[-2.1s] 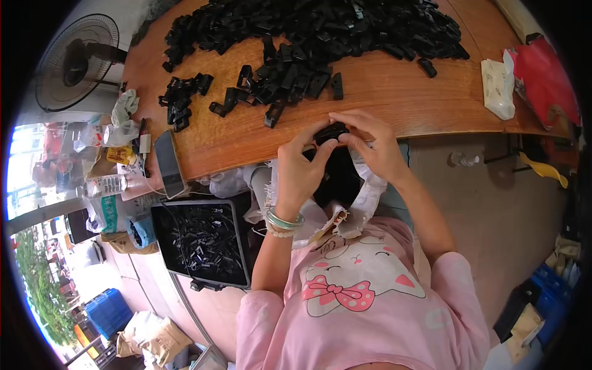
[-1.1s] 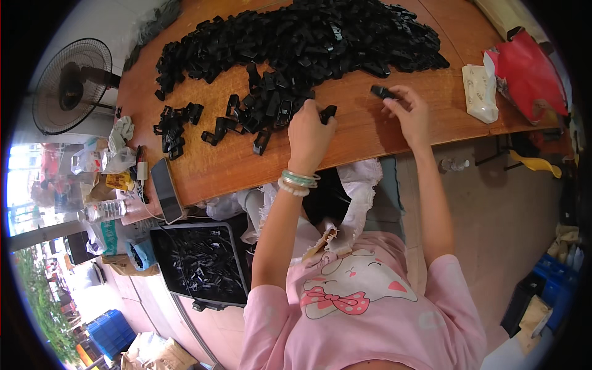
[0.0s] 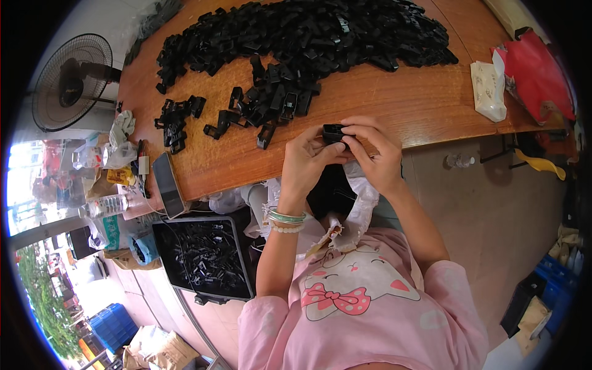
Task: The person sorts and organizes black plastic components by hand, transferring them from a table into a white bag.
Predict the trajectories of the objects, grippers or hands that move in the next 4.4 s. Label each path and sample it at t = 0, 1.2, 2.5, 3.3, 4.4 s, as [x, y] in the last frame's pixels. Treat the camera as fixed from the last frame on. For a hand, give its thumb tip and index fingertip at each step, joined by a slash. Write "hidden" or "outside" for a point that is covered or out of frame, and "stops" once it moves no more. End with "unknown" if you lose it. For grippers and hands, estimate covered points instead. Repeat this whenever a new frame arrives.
black plastic frame: [330, 137] [323, 144] [306, 141] hidden hidden
black plastic cover: [336, 130] [335, 143] [313, 133] hidden hidden
left hand: [338, 142]/[337, 130] [330, 150]/[326, 137] [311, 149]/[306, 128] [304, 124]/[288, 121] [326, 177]/[321, 164]
right hand: [349, 138]/[347, 130] [342, 153]/[339, 140] [318, 144]/[313, 128] [294, 57]/[295, 42] [370, 156]/[368, 140]

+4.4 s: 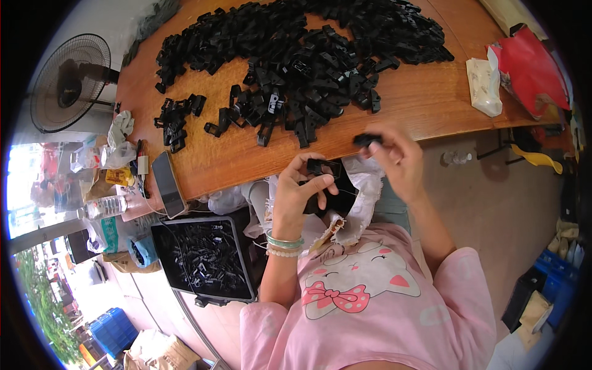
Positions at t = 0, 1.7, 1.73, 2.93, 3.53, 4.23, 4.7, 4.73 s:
black plastic cover: [375, 102] [379, 117] [371, 123] hidden hidden hidden hidden hidden
black plastic frame: hidden [311, 132] [311, 132] [301, 137] [324, 153] [332, 151] [333, 161] [332, 165]
black plastic cover: hidden [360, 101] [360, 101] [370, 101] [340, 141] [341, 147] [341, 157] [340, 161]
left hand: [328, 172]/[322, 159] [302, 146]/[295, 144] [306, 149]/[298, 144] [315, 130]/[304, 135] [346, 158]/[335, 141] [341, 157]/[337, 144] [337, 164]/[335, 146] [334, 162]/[332, 146]
right hand: [371, 150]/[369, 134] [384, 122]/[384, 110] [378, 128]/[377, 116] [372, 103]/[374, 91] [352, 151]/[348, 139] [354, 154]/[349, 145] stops

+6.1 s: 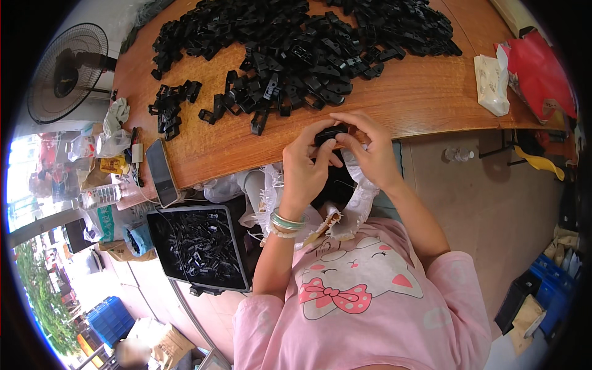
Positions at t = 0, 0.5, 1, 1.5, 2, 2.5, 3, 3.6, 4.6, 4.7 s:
black plastic frame: hidden [309, 108] [312, 142] [323, 140] hidden hidden hidden hidden hidden hidden
black plastic cover: hidden [356, 100] [331, 125] [333, 133] hidden hidden hidden hidden hidden hidden
black plastic cover: hidden hidden [332, 98] [332, 98] [330, 97] [317, 128] [309, 129] hidden hidden hidden
black plastic frame: hidden hidden hidden hidden hidden [287, 120] [301, 133] [280, 144] [327, 117] [332, 116]
black plastic cover: hidden hidden hidden hidden hidden [302, 108] [302, 108] [302, 108] [346, 106] [346, 100]
left hand: [333, 143]/[330, 125] [319, 109]/[308, 112] [328, 144]/[318, 131] [331, 145]/[323, 126] [286, 110]/[279, 109] [293, 127]/[283, 114] [311, 139]/[310, 128] [269, 110]/[287, 116] [330, 117]/[329, 108] [323, 115]/[328, 109]
right hand: [340, 138]/[334, 115] [349, 98]/[350, 88] [346, 129]/[342, 117] [335, 142]/[331, 121] [343, 103]/[344, 98] [327, 138]/[319, 122] [325, 136]/[318, 125] [327, 79]/[325, 65] [352, 112]/[351, 98] [351, 110]/[349, 100]

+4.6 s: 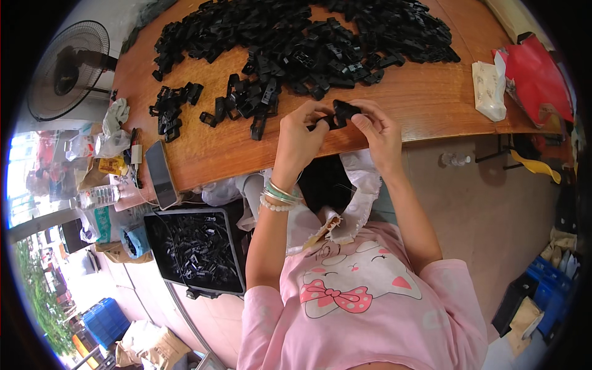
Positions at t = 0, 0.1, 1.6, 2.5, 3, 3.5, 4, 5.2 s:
black plastic frame: [326, 122] [331, 121] [312, 158] hidden hidden hidden hidden hidden
black plastic cover: [345, 111] [345, 106] [321, 151] hidden hidden hidden hidden hidden
black plastic frame: hidden hidden hidden [280, 102] [313, 140] [318, 154] [319, 165] hidden
black plastic cover: hidden hidden hidden [341, 84] [324, 123] [331, 139] [328, 160] hidden
black plastic frame: hidden hidden hidden hidden [256, 128] [256, 128] [256, 128] [291, 157]
black plastic cover: hidden hidden hidden hidden [337, 85] [337, 85] [337, 85] [303, 151]
left hand: [329, 122]/[328, 114] [323, 121]/[328, 114] [316, 164]/[310, 148] [284, 105]/[278, 102] [320, 146]/[319, 127] [335, 162]/[330, 150] [327, 167]/[325, 151] [304, 164]/[295, 149]
right hand: [351, 117]/[350, 103] [350, 116]/[348, 105] [325, 164]/[322, 139] [338, 89]/[336, 81] [331, 125]/[330, 110] [340, 137]/[336, 130] [333, 167]/[330, 151] [317, 155]/[313, 145]

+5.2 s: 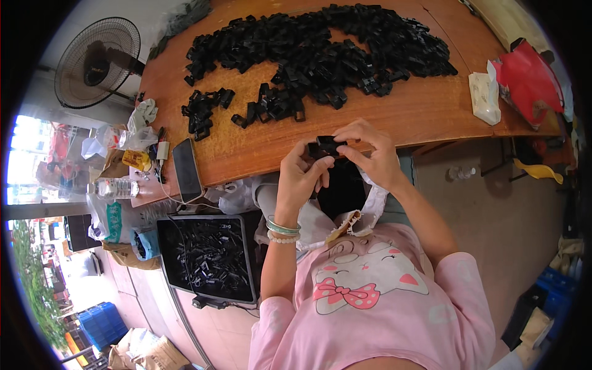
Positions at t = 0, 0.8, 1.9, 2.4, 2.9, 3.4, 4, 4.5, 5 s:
black plastic frame: [300, 113] [298, 112] [326, 143] [329, 140] [328, 144] [331, 151] hidden hidden hidden
left hand: [329, 158]/[321, 146] [297, 119]/[294, 120] [339, 152]/[333, 136] [336, 150]/[334, 141] [335, 156]/[330, 144] [337, 157]/[331, 141] [283, 97]/[262, 82] [316, 117]/[299, 93] [293, 129]/[289, 126]
right hand: [340, 150]/[338, 140] [337, 103]/[335, 97] [352, 127]/[346, 121] [349, 144]/[342, 132] [348, 153]/[343, 138] [346, 158]/[340, 144] [370, 64]/[371, 55] [346, 98]/[352, 83] [340, 97]/[344, 88]

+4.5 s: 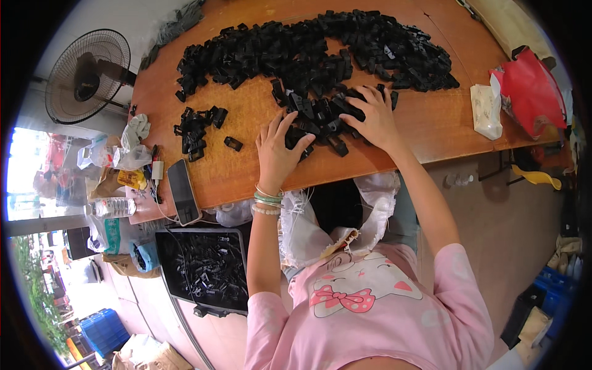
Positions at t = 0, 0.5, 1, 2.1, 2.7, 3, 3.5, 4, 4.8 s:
black plastic frame: hidden [311, 168] [321, 175] [330, 196] hidden hidden hidden hidden hidden
black plastic frame: hidden hidden hidden [298, 160] [299, 158] [311, 174] [330, 199] [336, 197] hidden
black plastic cover: hidden hidden hidden [382, 148] [386, 154] [401, 147] [346, 189] [347, 192] hidden
black plastic frame: hidden hidden hidden hidden hidden hidden hidden [307, 151] [317, 172]
left hand: [312, 138]/[294, 113] [288, 155]/[284, 152] [315, 182]/[317, 172] [332, 203]/[327, 178] [297, 169]/[293, 166] [314, 183]/[308, 175] [347, 203]/[341, 187] [343, 199]/[338, 184] [317, 177]/[310, 163]
right hand: [343, 117]/[349, 99] [337, 116]/[341, 106] [360, 146]/[354, 131] [335, 203]/[336, 175] [393, 158]/[389, 144] [400, 152]/[400, 143] [355, 196]/[351, 182] [353, 194]/[347, 181] [377, 159]/[379, 146]

